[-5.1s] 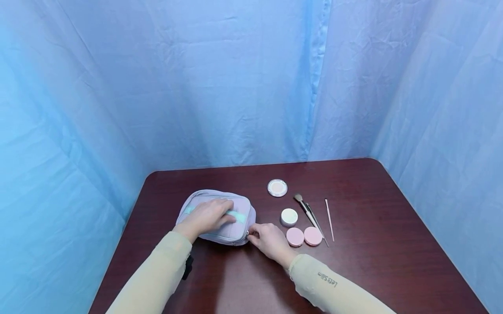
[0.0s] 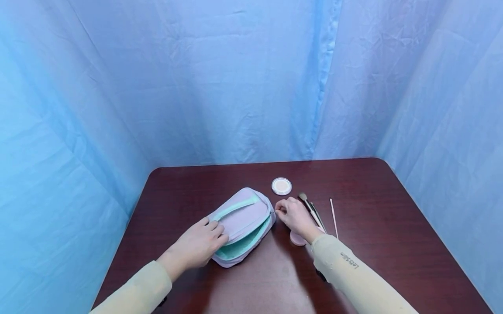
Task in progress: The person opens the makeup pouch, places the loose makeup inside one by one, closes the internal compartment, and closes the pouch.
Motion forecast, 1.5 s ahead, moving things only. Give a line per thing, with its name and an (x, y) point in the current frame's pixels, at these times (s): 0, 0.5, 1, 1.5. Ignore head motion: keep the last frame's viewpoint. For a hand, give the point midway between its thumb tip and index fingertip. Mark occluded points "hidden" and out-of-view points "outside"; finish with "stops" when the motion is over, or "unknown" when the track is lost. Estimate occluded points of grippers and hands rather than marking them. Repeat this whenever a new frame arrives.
lavender makeup pouch with mint lining: (241, 227) (237, 226) (233, 227) (229, 229)
left hand: (220, 241) (211, 237) (201, 232) (194, 226)

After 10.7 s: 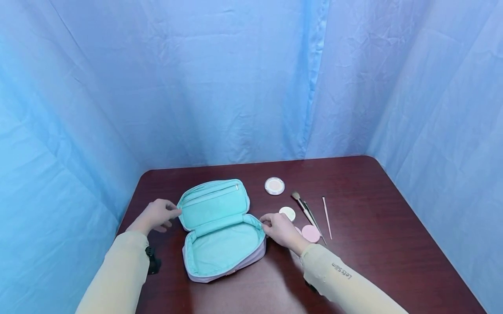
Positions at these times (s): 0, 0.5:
left hand: (181, 212) (187, 233)

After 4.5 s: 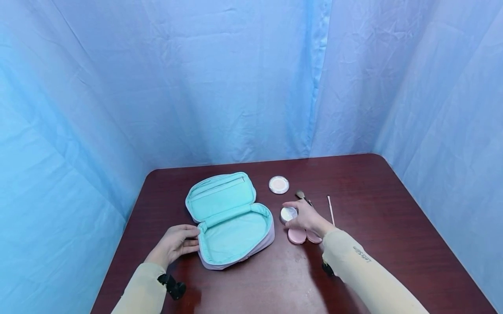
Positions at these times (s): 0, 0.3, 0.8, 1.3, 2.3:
small round white cosmetic jar: (288, 215) (288, 214) (287, 210) (278, 205) (257, 207)
right hand: (285, 215) (286, 215) (284, 207) (277, 203) (255, 206)

